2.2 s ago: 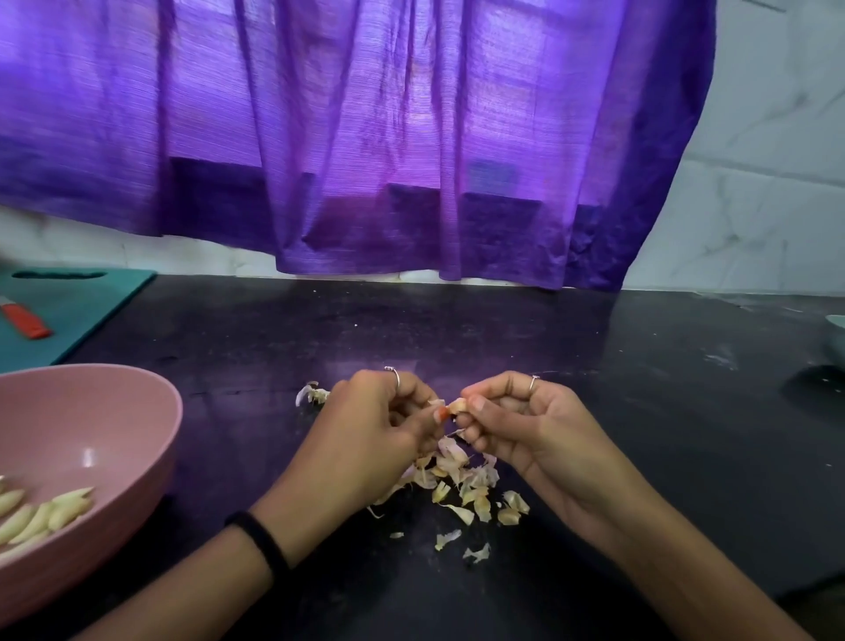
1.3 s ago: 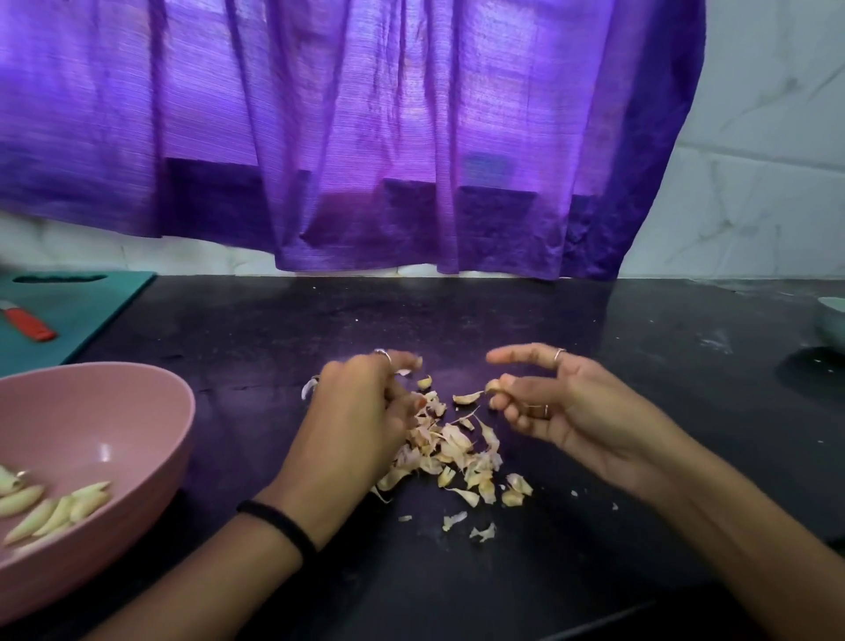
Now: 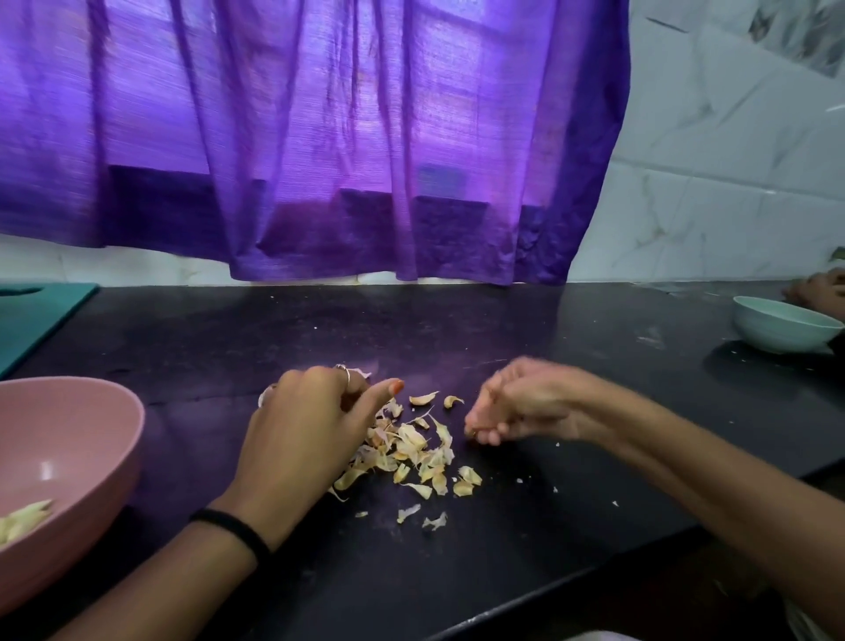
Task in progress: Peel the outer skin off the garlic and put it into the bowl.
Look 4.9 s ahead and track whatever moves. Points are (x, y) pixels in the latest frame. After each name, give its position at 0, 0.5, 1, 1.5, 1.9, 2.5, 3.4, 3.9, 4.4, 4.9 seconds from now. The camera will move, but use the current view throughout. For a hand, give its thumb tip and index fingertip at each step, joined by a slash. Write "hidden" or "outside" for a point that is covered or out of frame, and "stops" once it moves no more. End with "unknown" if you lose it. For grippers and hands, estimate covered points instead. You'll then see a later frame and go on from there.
small garlic clove: (471, 431) (445, 387) (411, 370) (396, 374) (394, 373) (400, 374) (386, 373) (397, 380) (403, 371) (408, 371)
left hand: (401, 372)/(378, 409) (404, 387)/(400, 400) (403, 390)/(399, 372) (398, 376)/(400, 373) (396, 382)/(401, 374) (403, 381)/(404, 376) (386, 372)/(394, 368) (397, 387)/(402, 378) (406, 377)/(411, 370) (403, 373)/(418, 365)
right hand: (474, 423)/(472, 426) (449, 385)/(438, 392) (409, 362)/(393, 386) (413, 355)/(397, 366) (396, 378)/(394, 378) (403, 378)/(399, 381) (384, 376)/(381, 384) (391, 389)/(390, 392) (393, 377)/(400, 389) (398, 368)/(403, 382)

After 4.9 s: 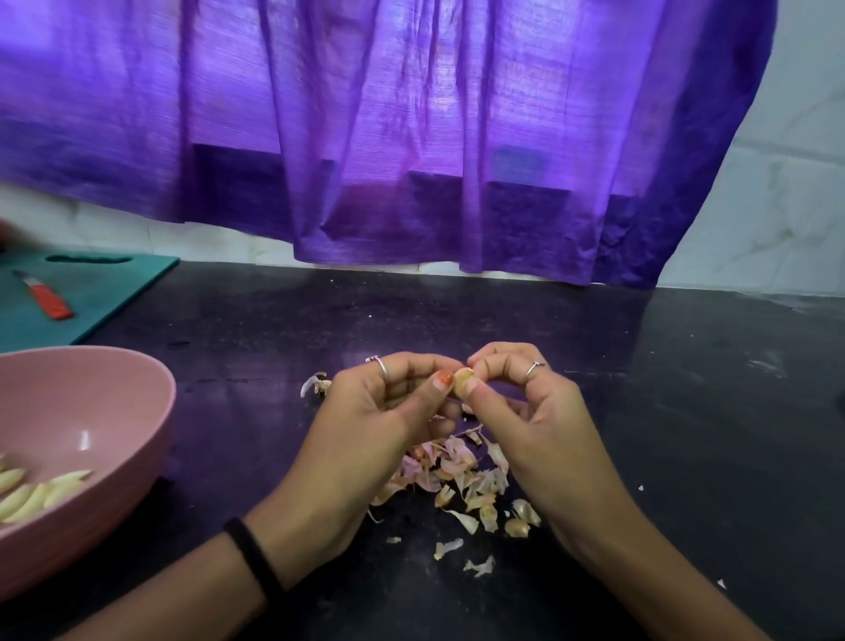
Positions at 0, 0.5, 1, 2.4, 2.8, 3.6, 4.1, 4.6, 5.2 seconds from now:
small garlic clove: (462, 379) (458, 382) (454, 376) (453, 393) (455, 399) (465, 393) (452, 389) (461, 389) (463, 391)
left hand: (456, 382)/(474, 373) (460, 390)/(471, 381) (461, 386)/(469, 376) (442, 381)/(452, 386) (467, 400)/(466, 396) (464, 398)/(469, 389) (446, 389)/(462, 376) (453, 389)/(470, 388) (456, 377)/(476, 377)
right hand: (450, 375)/(455, 391) (446, 382)/(452, 395) (448, 388)/(451, 398) (469, 388)/(451, 392) (464, 388)/(454, 405) (474, 386)/(455, 402) (463, 388)/(455, 387) (471, 384)/(466, 397) (475, 385)/(469, 392)

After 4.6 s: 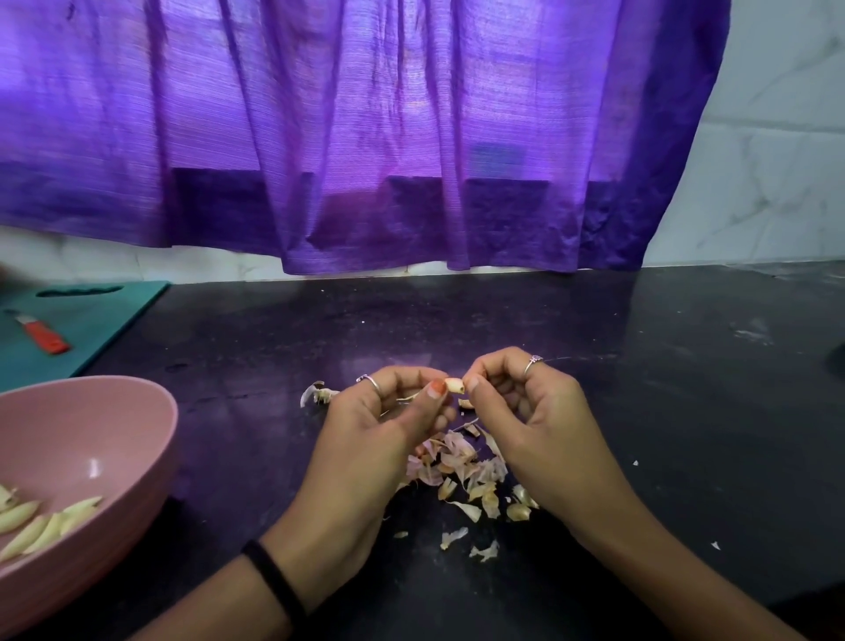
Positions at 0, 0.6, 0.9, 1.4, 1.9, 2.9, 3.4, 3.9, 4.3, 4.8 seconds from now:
small garlic clove: (453, 385) (455, 386) (463, 392) (434, 381) (429, 372) (454, 391) (454, 387) (441, 378) stops
left hand: (445, 384)/(461, 382) (446, 373)/(466, 371) (463, 393)/(464, 367) (423, 381)/(435, 345) (421, 364)/(438, 356) (449, 387)/(465, 375) (465, 400)/(455, 347) (436, 382)/(442, 354) (435, 385)/(442, 359) (442, 388)/(446, 366)
right hand: (463, 378)/(458, 391) (466, 379)/(460, 387) (475, 374)/(470, 383) (521, 346)/(509, 351) (492, 375)/(473, 376) (456, 394)/(458, 400) (494, 368)/(490, 375) (485, 373)/(501, 369) (513, 363)/(484, 379) (512, 352)/(489, 390)

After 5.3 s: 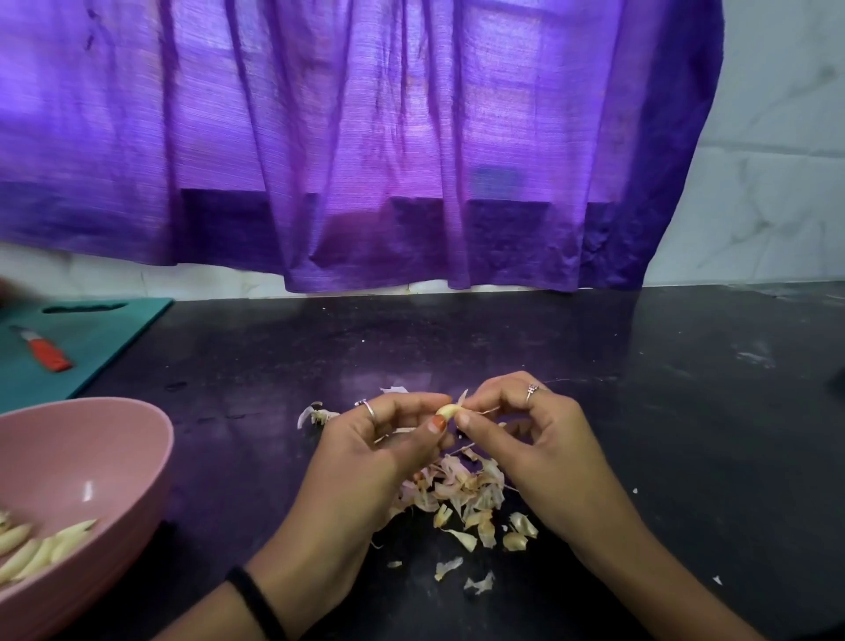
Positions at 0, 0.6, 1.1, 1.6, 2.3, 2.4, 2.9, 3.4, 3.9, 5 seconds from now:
small garlic clove: (448, 411) (454, 428) (457, 435) (460, 425) (458, 426) (455, 428) (456, 425) (460, 416) (447, 411) (466, 426)
left hand: (449, 427)/(456, 403) (454, 430)/(463, 420) (449, 438)/(469, 432) (451, 428)/(468, 419) (459, 440)/(468, 430) (446, 433)/(465, 431) (455, 427)/(475, 417) (447, 425)/(470, 414) (442, 420)/(452, 408) (462, 432)/(481, 426)
right hand: (454, 416)/(454, 422) (456, 429)/(465, 444) (465, 444)/(474, 457) (464, 442)/(482, 445) (471, 422)/(470, 439) (470, 429)/(469, 443) (469, 437)/(473, 439) (476, 427)/(482, 432) (482, 400)/(443, 410) (472, 424)/(483, 449)

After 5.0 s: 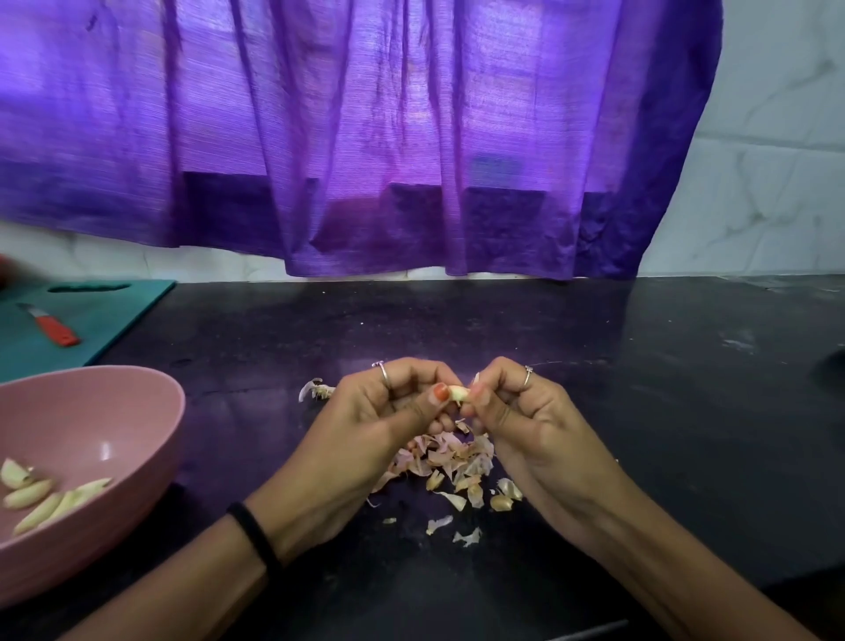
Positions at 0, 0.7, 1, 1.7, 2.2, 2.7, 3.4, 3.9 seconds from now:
small garlic clove: (457, 394) (452, 386) (462, 384) (463, 398) (457, 383) (467, 394) (438, 388) (430, 388)
left hand: (453, 399)/(471, 395) (460, 389)/(459, 388) (459, 387)/(470, 393) (469, 401)/(481, 394) (457, 384)/(466, 390) (433, 413)/(461, 371) (446, 402)/(446, 390) (440, 401)/(434, 390)
right hand: (462, 393)/(472, 413) (461, 375)/(466, 403) (476, 370)/(479, 394) (465, 385)/(461, 406) (470, 367)/(467, 392) (471, 377)/(461, 404) (475, 378)/(465, 387) (478, 390)/(477, 385)

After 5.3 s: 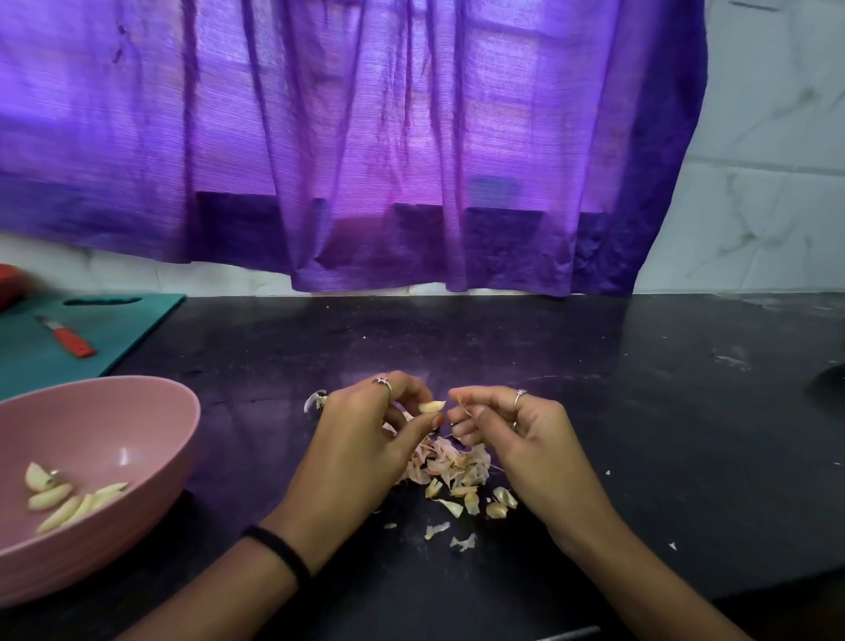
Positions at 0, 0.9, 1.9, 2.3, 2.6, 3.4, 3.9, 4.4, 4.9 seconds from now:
small garlic clove: (430, 407) (428, 404) (429, 406) (433, 405) (436, 401) (441, 404) (441, 407) (460, 418) (465, 413)
left hand: (444, 413)/(436, 402) (440, 411)/(434, 404) (441, 412)/(434, 406) (444, 410)/(439, 403) (441, 412)/(442, 400) (456, 418)/(439, 401) (457, 421)/(436, 418) (464, 446)/(450, 440) (453, 420)/(440, 444)
right hand: (472, 409)/(447, 395) (473, 409)/(456, 387) (481, 416)/(456, 381) (484, 417)/(461, 430) (442, 422)/(434, 407) (441, 422)/(438, 394) (449, 420)/(438, 398) (465, 416)/(455, 401) (474, 410)/(465, 398)

